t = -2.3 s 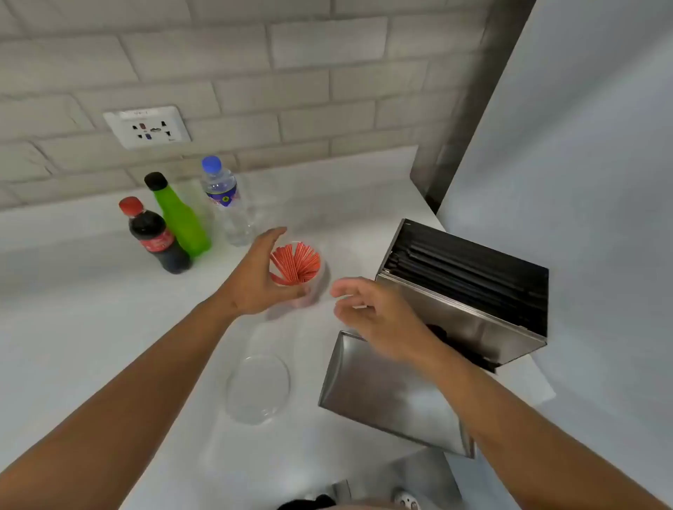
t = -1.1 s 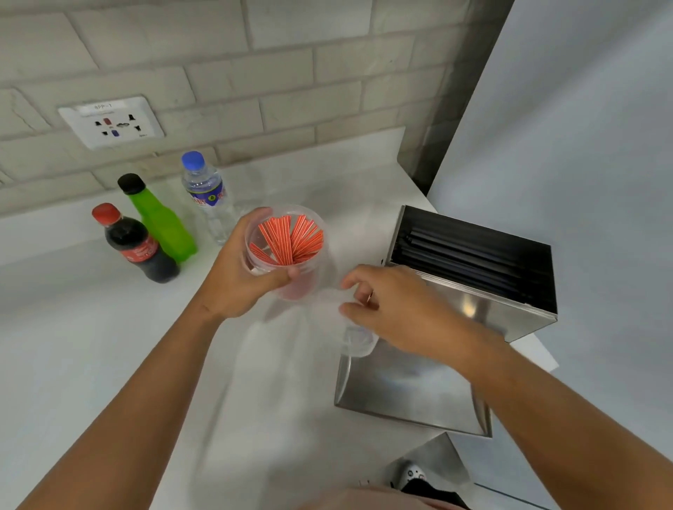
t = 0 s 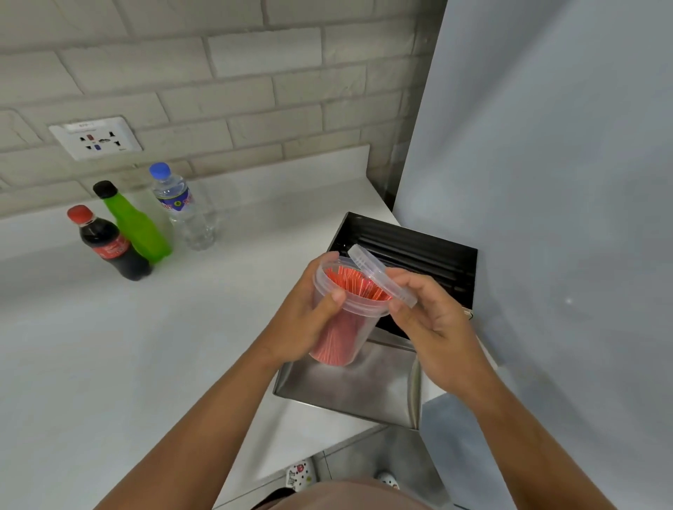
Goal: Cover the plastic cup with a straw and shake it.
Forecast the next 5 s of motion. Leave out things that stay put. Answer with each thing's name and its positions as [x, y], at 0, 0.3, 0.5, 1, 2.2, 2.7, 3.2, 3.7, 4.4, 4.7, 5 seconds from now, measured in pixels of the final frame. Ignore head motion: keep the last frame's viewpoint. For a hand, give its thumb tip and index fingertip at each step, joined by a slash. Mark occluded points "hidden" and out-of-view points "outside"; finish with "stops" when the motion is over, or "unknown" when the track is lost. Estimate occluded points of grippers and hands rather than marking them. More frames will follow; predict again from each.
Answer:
clear plastic cup with red straws: [345, 315] [358, 321] [363, 321] [365, 314] [355, 288] [359, 267] [355, 291] [365, 301] [362, 309] [364, 287] [355, 291]
clear round plastic lid: [381, 276] [379, 279] [383, 283] [378, 268] [386, 254] [385, 234] [369, 247] [366, 259] [372, 267] [388, 261] [376, 268]
left hand: [353, 286]/[346, 260] [355, 276]/[361, 248] [353, 272]/[358, 237] [351, 250]/[369, 255] [326, 249]/[354, 263] [327, 238]/[347, 242] [330, 254]/[345, 229] [366, 260]/[350, 235] [330, 242]/[353, 228] [315, 253]/[354, 258] [322, 268]/[351, 266]
right hand: [391, 298]/[382, 278] [381, 312]/[381, 271] [385, 303]/[380, 271] [389, 280]/[377, 260] [365, 271]/[362, 212] [392, 223]/[392, 182] [381, 266]/[391, 225] [412, 254]/[391, 232] [374, 291]/[381, 238] [386, 279]/[400, 243] [371, 288]/[393, 243]

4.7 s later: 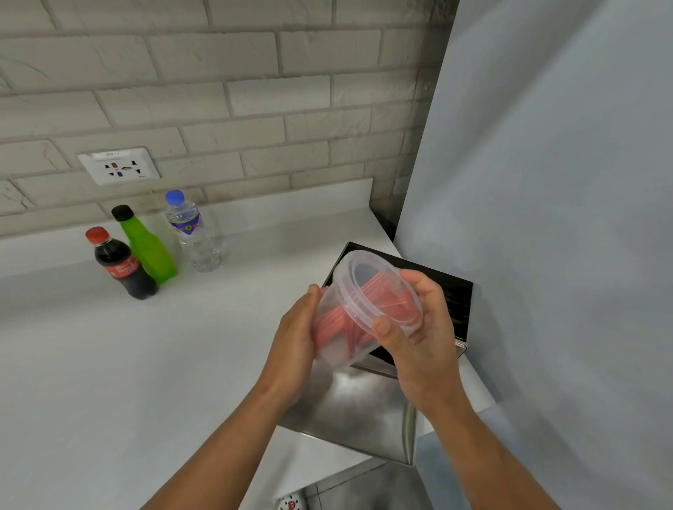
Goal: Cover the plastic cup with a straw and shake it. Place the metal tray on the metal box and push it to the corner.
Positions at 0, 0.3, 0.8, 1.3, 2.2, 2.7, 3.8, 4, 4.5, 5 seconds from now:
clear plastic cup with red straws: [357, 317] [349, 319] [335, 331] [327, 326] [323, 320] [302, 319] [216, 331] [225, 328] stops
clear round plastic lid: [379, 293] [368, 299] [359, 328] [351, 314] [346, 300] [324, 307] [217, 318] stops
left hand: [313, 281]/[351, 287] [319, 296]/[348, 295] [322, 290]/[344, 297] [303, 288]/[320, 300] [297, 279]/[315, 289] [279, 291]/[305, 295] [185, 314]/[204, 317] [180, 304]/[188, 296] [274, 342]/[278, 335] [309, 379]/[302, 367]
right hand: [377, 310]/[393, 275] [363, 318]/[387, 275] [334, 364]/[330, 280] [335, 322]/[338, 274] [331, 309]/[333, 256] [341, 286]/[328, 298] [239, 325]/[244, 314] [259, 326]/[264, 308] [371, 359]/[365, 354] [413, 404]/[413, 400]

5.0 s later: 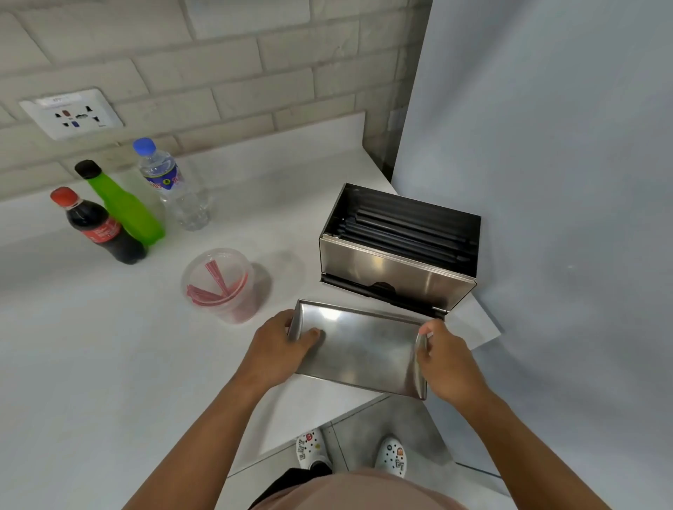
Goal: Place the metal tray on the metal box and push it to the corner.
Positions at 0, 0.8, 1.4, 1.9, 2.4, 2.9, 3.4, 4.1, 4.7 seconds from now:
curved metal tray: [361, 348] [373, 270] [407, 194] [406, 208] [406, 219] [406, 217] [405, 221] stops
left hand: [316, 327]/[308, 317] [305, 257]/[290, 227] [338, 181]/[339, 178] [354, 184]/[348, 204] [350, 192]/[347, 210] [350, 194]/[348, 215] [391, 226]/[381, 187] [428, 236]/[410, 201] [432, 278]/[445, 236]
right hand: [422, 341]/[421, 338] [444, 311]/[435, 329] [485, 207]/[476, 223] [477, 206]/[488, 240] [466, 224]/[467, 243] [440, 236]/[455, 185] [434, 254]/[429, 200] [471, 228]/[454, 210] [468, 287]/[468, 250]

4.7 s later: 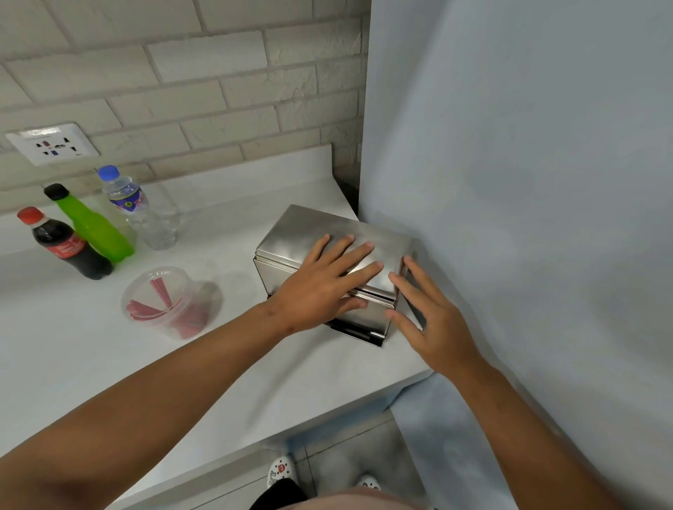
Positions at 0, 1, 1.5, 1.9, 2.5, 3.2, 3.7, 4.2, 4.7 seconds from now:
curved metal tray: [336, 248] [337, 251] [330, 248] [337, 245] [326, 250] [312, 256] [308, 256] [296, 228] [287, 185]
metal straw dispenser box: [334, 282] [334, 282] [334, 282] [334, 282] [322, 288] [315, 288] [313, 290] [302, 260] [293, 214]
left hand: [359, 301]/[371, 261] [326, 262]/[321, 237] [266, 245]/[270, 230] [260, 244]/[270, 230] [257, 248]/[267, 239] [245, 284]/[242, 268] [281, 282]/[255, 250] [260, 246]/[239, 223] [255, 194]/[241, 180]
right hand: [388, 311]/[391, 275] [381, 290]/[387, 259] [354, 268]/[367, 239] [288, 240]/[290, 218] [336, 273]/[352, 239] [340, 265]/[369, 225] [321, 285]/[341, 234] [310, 250]/[328, 206] [298, 201]/[315, 167]

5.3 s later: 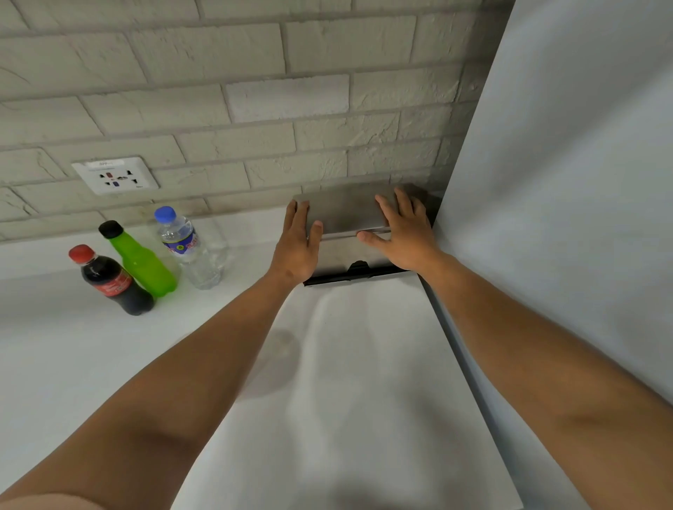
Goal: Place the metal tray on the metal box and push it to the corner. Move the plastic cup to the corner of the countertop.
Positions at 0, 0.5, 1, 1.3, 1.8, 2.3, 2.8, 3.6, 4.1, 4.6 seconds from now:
clear plastic cup with red straws: [203, 383] [203, 383] [203, 383] [203, 383] [203, 383] [195, 368] [234, 320] [254, 258] [258, 249] [256, 249]
clear round plastic lid: [192, 364] [192, 364] [192, 364] [192, 364] [192, 364] [200, 353] [236, 308] [256, 245] [259, 236] [258, 234]
left hand: [318, 221]/[303, 203] [314, 220]/[297, 202] [306, 298]/[312, 281] [271, 351]/[276, 329] [169, 381]/[168, 335] [175, 385]/[176, 331] [222, 337]/[210, 295] [244, 265]/[230, 239] [247, 256]/[232, 230] [247, 253]/[231, 225]
right hand: [360, 231]/[380, 196] [361, 231]/[384, 194] [356, 325]/[354, 296] [324, 383]/[322, 348] [225, 397]/[234, 355] [217, 382]/[234, 339] [250, 336]/[246, 319] [257, 265]/[269, 244] [261, 254]/[272, 234] [255, 263]/[270, 233]

